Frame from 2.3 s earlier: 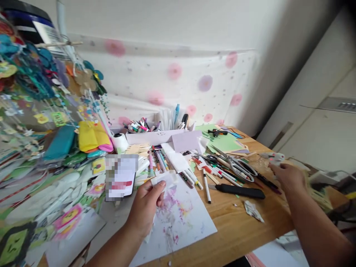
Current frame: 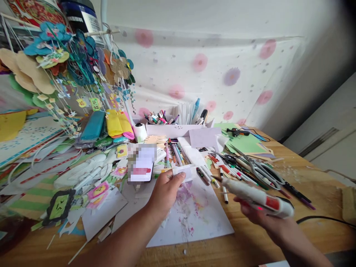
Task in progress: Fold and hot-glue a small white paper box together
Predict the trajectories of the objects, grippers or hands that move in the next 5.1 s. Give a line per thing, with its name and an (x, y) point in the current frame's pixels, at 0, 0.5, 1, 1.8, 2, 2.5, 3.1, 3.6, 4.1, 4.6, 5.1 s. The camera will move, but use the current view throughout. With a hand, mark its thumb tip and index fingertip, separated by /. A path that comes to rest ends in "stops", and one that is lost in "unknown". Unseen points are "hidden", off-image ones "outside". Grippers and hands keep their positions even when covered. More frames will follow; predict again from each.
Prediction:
white hot glue gun with red trigger: (260, 200) (329, 169) (311, 173) stops
small white paper box: (184, 174) (188, 173) (186, 176) (188, 177) (190, 177) (189, 178) (192, 180) (188, 179) (188, 180) (187, 180) (183, 177)
left hand: (185, 172)/(188, 173) (191, 174)/(186, 171) (190, 172)/(189, 170) (189, 179)/(193, 171) (188, 183)/(194, 169) (186, 185)/(192, 167) (195, 178)/(199, 174) (194, 179)/(197, 173) (193, 178)/(195, 171) (193, 178)/(195, 174) (194, 179)/(193, 172)
right hand: (243, 206)/(241, 200) (309, 165)/(312, 165) (316, 170)/(312, 163) (200, 178)/(197, 179) (200, 178)/(195, 177) (197, 183)/(188, 176) (203, 180)/(199, 180) (197, 178)/(197, 181) (202, 186)/(197, 186) (198, 186)/(198, 189) (195, 195)/(188, 187)

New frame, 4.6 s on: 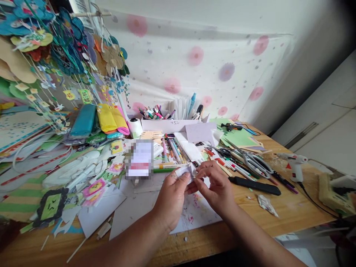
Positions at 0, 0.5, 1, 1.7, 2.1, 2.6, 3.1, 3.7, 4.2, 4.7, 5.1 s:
small white paper box: (186, 172) (182, 170) (187, 175) (190, 173) (195, 166) (196, 168) (197, 169) (200, 171) stops
left hand: (192, 170)/(194, 166) (193, 170)/(192, 164) (199, 179)/(192, 174) (196, 182)/(191, 175) (190, 173)/(186, 174) (186, 173)/(188, 174) (186, 174)/(190, 176) (194, 179)/(192, 177) (191, 175)/(190, 178) (191, 175)/(187, 171) (192, 174)/(188, 176)
right hand: (197, 178)/(197, 180) (194, 186)/(188, 179) (196, 169)/(198, 176) (197, 177)/(202, 178) (196, 177)/(200, 175) (192, 179)/(193, 181) (191, 179)/(190, 181) (194, 179)/(190, 180) (192, 181)/(190, 181) (194, 177)/(190, 176) (196, 176)/(194, 177)

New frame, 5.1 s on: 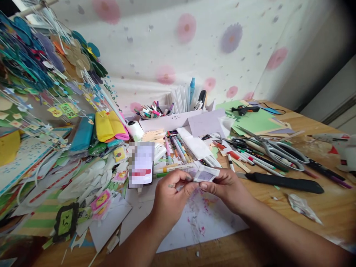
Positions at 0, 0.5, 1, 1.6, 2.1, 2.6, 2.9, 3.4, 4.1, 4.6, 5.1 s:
white hot glue gun with red trigger: (346, 147) (346, 147) (346, 147) (346, 147) (346, 147) (346, 147) (346, 147) outside (271, 200) (261, 206) (252, 212)
small white paper box: (205, 175) (197, 169) (197, 169) (201, 174) (201, 180) (205, 181) (202, 180) (205, 179) (196, 175) (193, 177) (194, 178)
left hand: (196, 182)/(192, 184) (191, 178)/(187, 185) (192, 177)/(189, 181) (196, 179)/(192, 183) (195, 182)/(191, 186) (200, 185)/(197, 184) (193, 178)/(191, 179) (190, 178)/(190, 175) (180, 180)/(185, 180) (181, 185)/(186, 185) (179, 184)/(184, 184)
right hand: (200, 187)/(198, 186) (201, 181)/(206, 182) (205, 177)/(204, 179) (207, 167)/(209, 174) (205, 176)/(202, 168) (205, 178)/(209, 176) (249, 149)/(249, 145) (333, 144)/outside (243, 205)/(245, 204) (235, 208)/(239, 213) (236, 208)/(232, 204)

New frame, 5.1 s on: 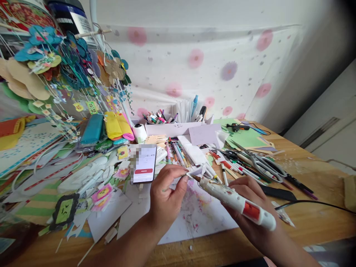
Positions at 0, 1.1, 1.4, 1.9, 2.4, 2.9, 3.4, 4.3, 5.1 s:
white hot glue gun with red trigger: (239, 203) (227, 165) (218, 171) (228, 163) (252, 190) (246, 207) (247, 214) (232, 166) (235, 158)
small white paper box: (196, 172) (200, 183) (196, 183) (202, 178) (194, 167) (192, 171) (197, 176) (196, 178) (200, 178)
left hand: (184, 177)/(189, 176) (193, 178)/(191, 181) (191, 176)/(189, 182) (198, 179)/(193, 188) (197, 179)/(196, 181) (196, 180)/(197, 182) (194, 182)/(199, 176) (196, 187)/(200, 181) (201, 186)/(203, 176)
right hand: (227, 202)/(224, 198) (208, 180)/(212, 181) (204, 185)/(204, 176) (209, 177)/(213, 166) (230, 196)/(227, 187) (226, 212)/(225, 211) (230, 215)/(228, 214) (213, 178)/(214, 168) (213, 176)/(216, 163)

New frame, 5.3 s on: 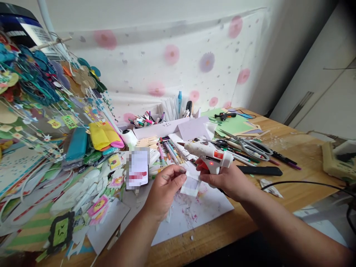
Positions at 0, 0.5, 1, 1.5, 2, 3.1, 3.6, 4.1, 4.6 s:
white hot glue gun with red trigger: (211, 155) (236, 146) (238, 184) (235, 185) (230, 183) (226, 162) (218, 162) (212, 167) (231, 156)
small white paper box: (191, 184) (194, 183) (186, 171) (188, 170) (186, 171) (190, 173) (190, 179) (190, 194) (205, 173)
left hand: (186, 175)/(185, 174) (190, 177)/(187, 182) (184, 173)/(181, 174) (181, 172)/(181, 170) (181, 172)/(182, 172) (185, 174)/(182, 178) (183, 173)/(182, 181) (191, 177)/(191, 176) (162, 161)/(161, 170)
right hand: (200, 177)/(199, 164) (216, 161)/(219, 154) (222, 198)/(216, 186) (218, 196)/(211, 187) (216, 195)/(213, 191) (206, 176)/(210, 171) (199, 180)/(204, 174) (199, 191)/(201, 181) (214, 174)/(219, 166)

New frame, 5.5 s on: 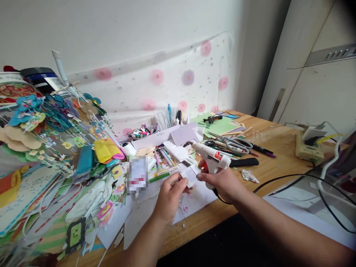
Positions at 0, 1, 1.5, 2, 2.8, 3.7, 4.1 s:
white hot glue gun with red trigger: (212, 156) (207, 187) (199, 187) (201, 184) (256, 127) (252, 130) hidden
small white paper box: (190, 176) (191, 200) (192, 202) (193, 197) (183, 175) (183, 173) (168, 167)
left hand: (188, 177)/(189, 184) (177, 182)/(181, 190) (187, 194)/(185, 209) (165, 185)/(164, 182) (185, 181)/(187, 192) (180, 179)/(185, 189) (171, 177)/(173, 184)
right hand: (197, 176)/(201, 165) (198, 196)/(202, 184) (197, 197)/(200, 185) (199, 197)/(202, 184) (243, 135)/(244, 138) unknown

